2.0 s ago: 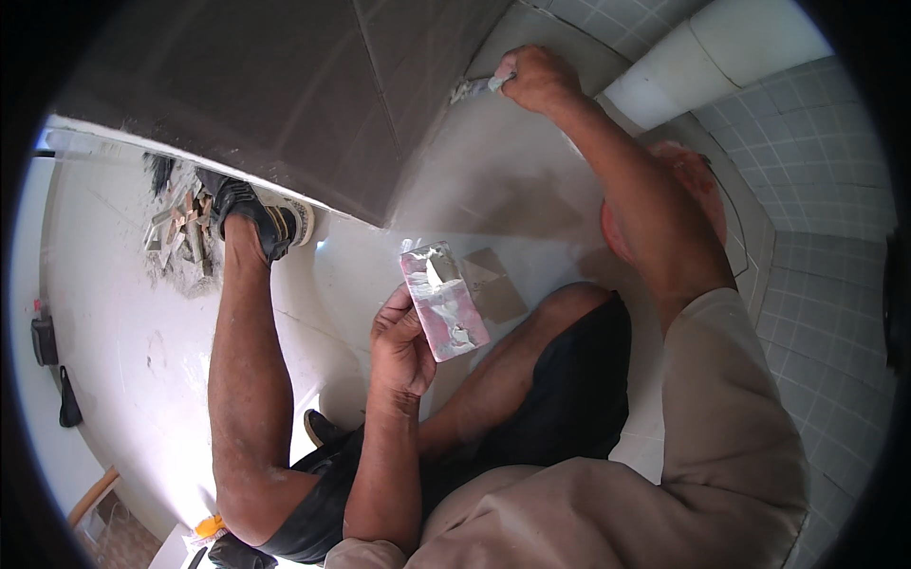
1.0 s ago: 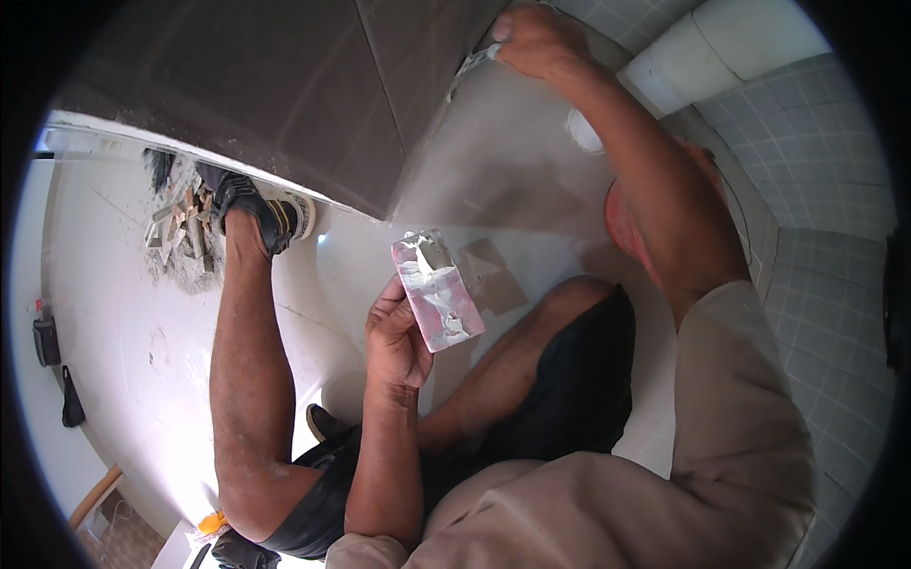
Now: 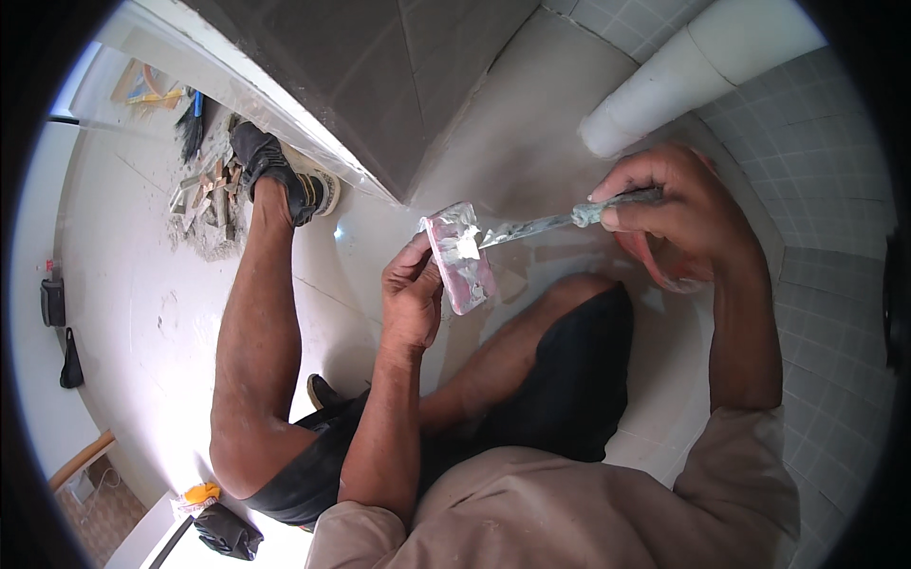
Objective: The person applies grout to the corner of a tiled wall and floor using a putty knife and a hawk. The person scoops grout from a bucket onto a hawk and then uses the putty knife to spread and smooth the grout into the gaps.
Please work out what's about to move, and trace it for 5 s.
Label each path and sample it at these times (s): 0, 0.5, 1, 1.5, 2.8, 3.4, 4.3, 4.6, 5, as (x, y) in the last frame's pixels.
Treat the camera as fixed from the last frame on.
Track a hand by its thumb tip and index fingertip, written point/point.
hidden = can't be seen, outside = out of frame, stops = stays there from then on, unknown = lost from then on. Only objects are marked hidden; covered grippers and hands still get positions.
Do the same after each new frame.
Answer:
pink rectangular grout hawk: (460, 257) (476, 267) (481, 273) (471, 270) (468, 265) (467, 268) (463, 249) (476, 251) (456, 264)
putty knife with green handle: (567, 219) (563, 212) (531, 64) (521, 51) (543, 46) (533, 35) (580, 246) (573, 231) (570, 165)
left hand: (444, 255)/(445, 226) (462, 261)/(473, 234) (467, 269)/(473, 243) (458, 266)/(464, 240) (452, 262)/(456, 239) (450, 264)/(457, 239) (452, 252)/(448, 216) (462, 253)/(462, 217) (441, 265)/(454, 233)
right hand: (613, 218)/(607, 198) (599, 208)/(597, 197) (551, 62)/(554, 53) (535, 42)/(535, 33) (554, 45)/(556, 34) (551, 24)/(557, 16) (618, 245)/(618, 224) (607, 241)/(600, 220) (600, 182)/(604, 161)

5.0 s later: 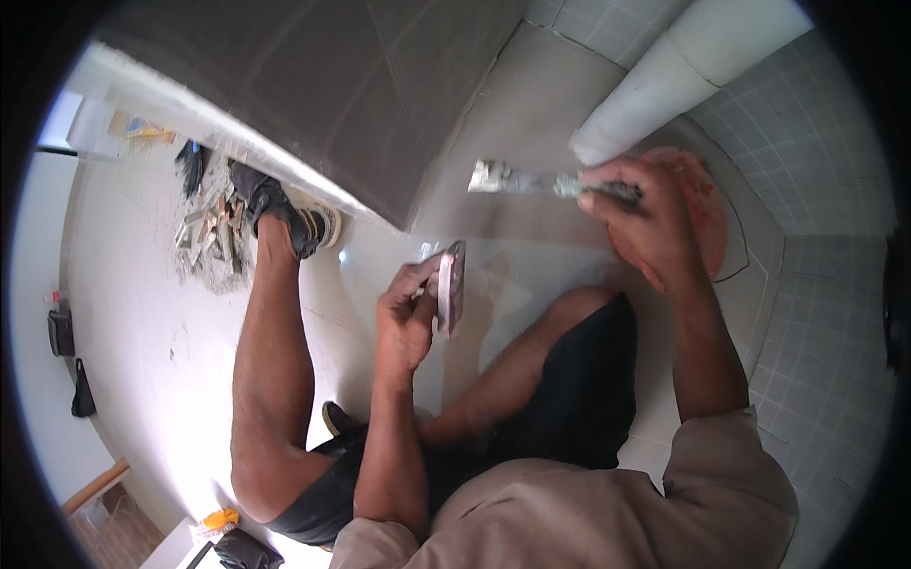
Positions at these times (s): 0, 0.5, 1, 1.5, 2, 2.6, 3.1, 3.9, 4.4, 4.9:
putty knife with green handle: (552, 184) (516, 61) (503, 57) (505, 47) (520, 59) (521, 49) (509, 65) (528, 53) (528, 74) (515, 86)
right hand: (583, 197)/(586, 177) (539, 47)/(539, 40) (520, 41)/(523, 32) (520, 35)/(529, 27) (535, 58)/(538, 47) (542, 39)/(551, 33) (521, 57)/(526, 44) (541, 53)/(543, 38) (538, 91)/(540, 83) (524, 106)/(524, 88)

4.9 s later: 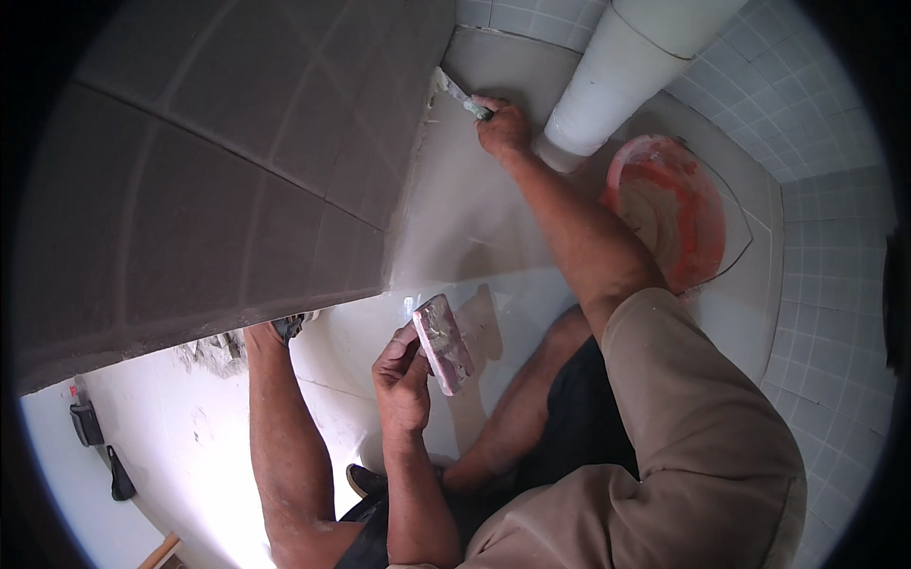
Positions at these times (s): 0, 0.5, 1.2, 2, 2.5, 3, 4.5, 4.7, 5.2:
pink rectangular grout hawk: (443, 344) (441, 345) (445, 345) (447, 344) (440, 345) (436, 345) (480, 370) (439, 379) (442, 412)
putty knife with green handle: (465, 100) (461, 128) (472, 146) (474, 104) (456, 155) (453, 215) (536, 363) (572, 372) (571, 419)
left hand: (430, 350)/(427, 318) (428, 348)/(425, 317) (430, 354)/(428, 320) (432, 350)/(429, 319) (427, 355)/(423, 322) (426, 354)/(421, 321) (453, 376)/(472, 337) (428, 397)/(417, 351) (434, 419)/(413, 383)
right hand: (480, 119)/(475, 99) (478, 146)/(467, 125) (483, 169)/(479, 144) (481, 134)/(479, 109) (464, 180)/(456, 151) (479, 240)/(462, 212) (588, 391)/(557, 360) (610, 402)/(591, 366) (625, 431)/(607, 400)

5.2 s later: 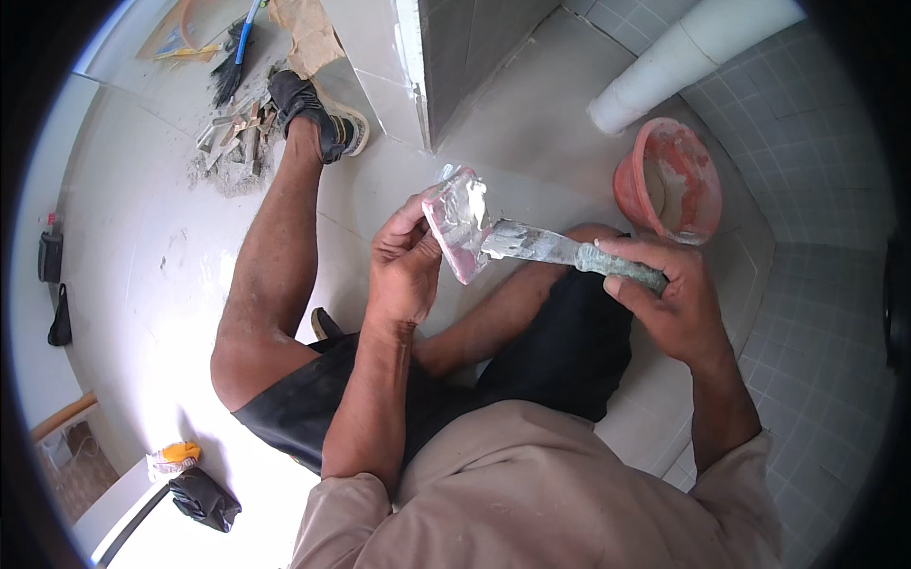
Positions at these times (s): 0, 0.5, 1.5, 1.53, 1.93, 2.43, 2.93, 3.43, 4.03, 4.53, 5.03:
pink rectangular grout hawk: (458, 223) (455, 258) (430, 275) (431, 272) (428, 269) (429, 262) (426, 260) (426, 253) (428, 255) (421, 254) (409, 249)
putty knife with green handle: (572, 255) (569, 254) (470, 154) (469, 153) (471, 158) (463, 149) (468, 152) (487, 142) (489, 125) (487, 144) (492, 125)
left hand: (449, 228)/(447, 185) (428, 266)/(459, 235) (417, 270)/(431, 249) (418, 270)/(432, 248) (416, 266)/(429, 246) (415, 258)/(428, 238) (410, 258)/(423, 237) (412, 255)/(424, 233) (416, 254)/(425, 236) (409, 253)/(417, 229) (398, 246)/(403, 220)
right hand: (616, 282)/(607, 245) (614, 287)/(603, 247) (480, 177)/(482, 158) (479, 177)/(480, 158) (481, 186)/(481, 170) (476, 173)/(475, 156) (478, 177)/(477, 164) (501, 167)/(497, 155) (509, 148)/(507, 138) (505, 168)/(501, 156) (517, 145)/(510, 133)

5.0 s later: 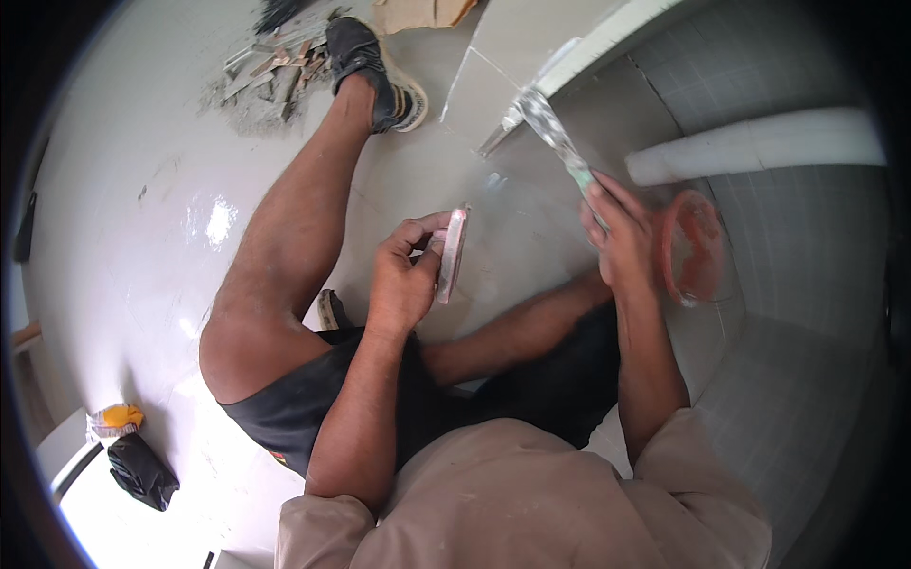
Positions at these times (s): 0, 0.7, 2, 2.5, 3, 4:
pink rectangular grout hawk: (453, 255) (451, 242) (577, 289) (642, 272) (634, 273) (628, 272)
putty knife with green handle: (571, 159) (592, 178) (679, 244) (662, 262) (660, 272) (664, 274)
left hand: (441, 248)/(453, 223) (437, 236)/(444, 209) (568, 278)/(589, 253) (647, 272)/(664, 252) (627, 265)/(657, 253) (631, 282)/(648, 243)
right hand: (591, 187)/(581, 171) (604, 206)/(600, 190) (691, 261)/(689, 257) (680, 279)/(673, 274) (676, 300)/(670, 294) (680, 282)/(663, 265)

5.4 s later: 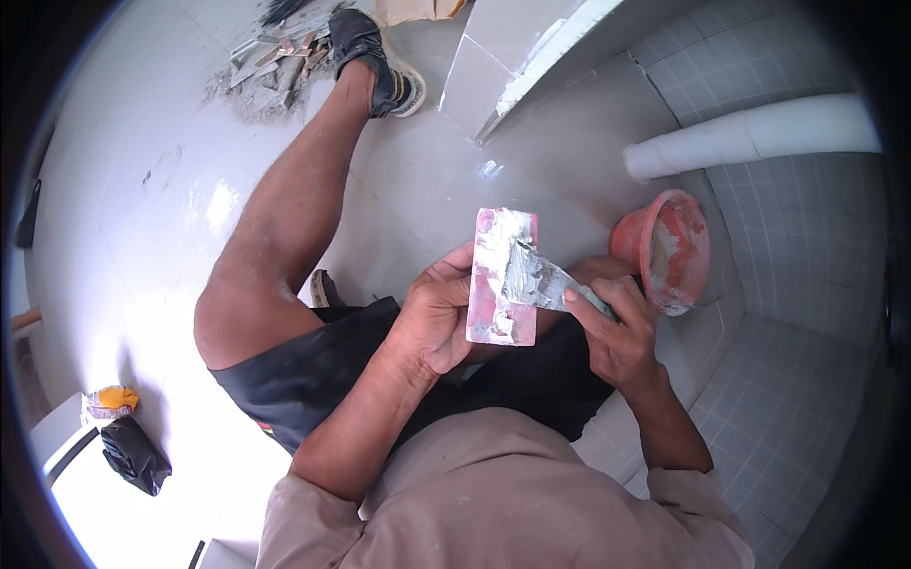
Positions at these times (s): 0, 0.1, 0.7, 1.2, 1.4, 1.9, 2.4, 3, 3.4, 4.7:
pink rectangular grout hawk: (501, 276) (500, 280) (453, 260) (429, 264) (432, 255) (462, 281) (458, 278) (432, 241) (438, 238) (430, 226)
putty knife with green handle: (559, 289) (557, 291) (563, 298) (548, 299) (554, 272) (558, 274) (540, 269) (488, 173) (491, 167) (504, 160)
left hand: (487, 289)/(504, 240) (485, 292)/(503, 241) (435, 275)/(453, 224) (414, 276)/(433, 223) (417, 258)/(430, 212) (451, 272)/(475, 242) (448, 267)/(472, 241) (418, 239)/(423, 205) (425, 234)/(430, 203) (415, 224)/(418, 190)
right hand: (596, 316)/(569, 292) (595, 318)/(568, 294) (591, 325)/(580, 303) (568, 324)/(551, 294) (589, 311)/(578, 275) (627, 289)/(594, 263) (602, 289)/(573, 259) (495, 206)/(491, 180) (499, 192)/(501, 170) (509, 184)/(511, 163)

